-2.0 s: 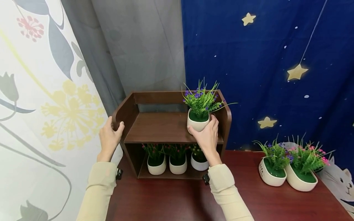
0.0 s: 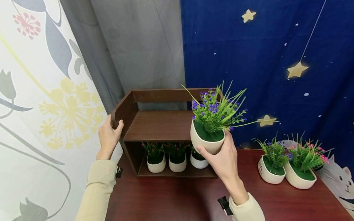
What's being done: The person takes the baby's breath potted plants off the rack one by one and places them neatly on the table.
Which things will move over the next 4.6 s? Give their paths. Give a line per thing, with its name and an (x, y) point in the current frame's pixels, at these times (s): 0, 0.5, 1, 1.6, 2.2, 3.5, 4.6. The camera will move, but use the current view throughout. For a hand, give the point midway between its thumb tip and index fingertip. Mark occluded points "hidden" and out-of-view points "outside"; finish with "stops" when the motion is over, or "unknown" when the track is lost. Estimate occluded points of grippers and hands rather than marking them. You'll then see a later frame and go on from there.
purple-flowered plant in cream pot: (211, 128) (236, 134) (257, 142) (251, 157) (249, 159) (247, 163) (246, 164)
right hand: (207, 137) (232, 147) (253, 154) (250, 163) (249, 166) (246, 171) (245, 174)

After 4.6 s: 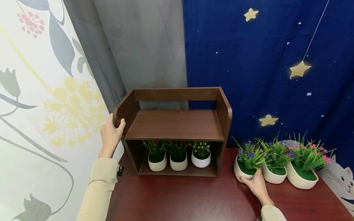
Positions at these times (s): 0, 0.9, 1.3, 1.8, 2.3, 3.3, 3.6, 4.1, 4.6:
right hand: (246, 173) (244, 171) (244, 171) (248, 168) (237, 181) (201, 172) (201, 168) (202, 163) (202, 159)

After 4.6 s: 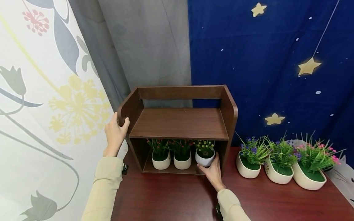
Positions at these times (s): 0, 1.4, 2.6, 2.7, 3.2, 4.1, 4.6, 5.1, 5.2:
yellow-flowered plant in round white pot: (205, 153) (205, 155) (216, 171) (221, 173) (255, 180) (292, 189) (313, 190) (326, 195) (326, 195)
right hand: (206, 158) (204, 159) (215, 178) (220, 180) (254, 189) (293, 196) (314, 200) (328, 205) (329, 206)

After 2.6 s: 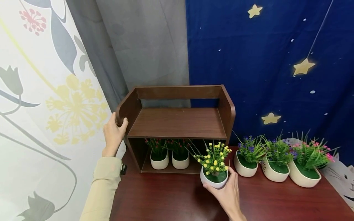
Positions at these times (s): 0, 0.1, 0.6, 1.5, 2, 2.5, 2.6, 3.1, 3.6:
yellow-flowered plant in round white pot: (215, 169) (219, 171) (253, 177) (289, 186) (309, 187) (321, 191) (321, 191) (321, 193) (322, 194)
right hand: (213, 177) (218, 179) (252, 187) (290, 194) (310, 197) (323, 202) (324, 202) (325, 206) (325, 208)

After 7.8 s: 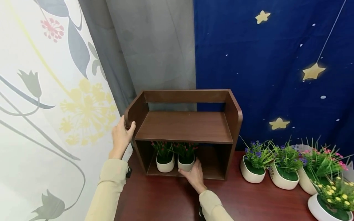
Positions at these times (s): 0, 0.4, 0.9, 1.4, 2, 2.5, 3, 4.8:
pink-flowered plant in cream pot: (186, 157) (186, 157) (186, 157) (187, 157) (191, 167) (198, 174) (214, 182) hidden
right hand: (185, 164) (184, 163) (184, 163) (186, 164) (191, 175) (198, 183) (212, 191) unknown

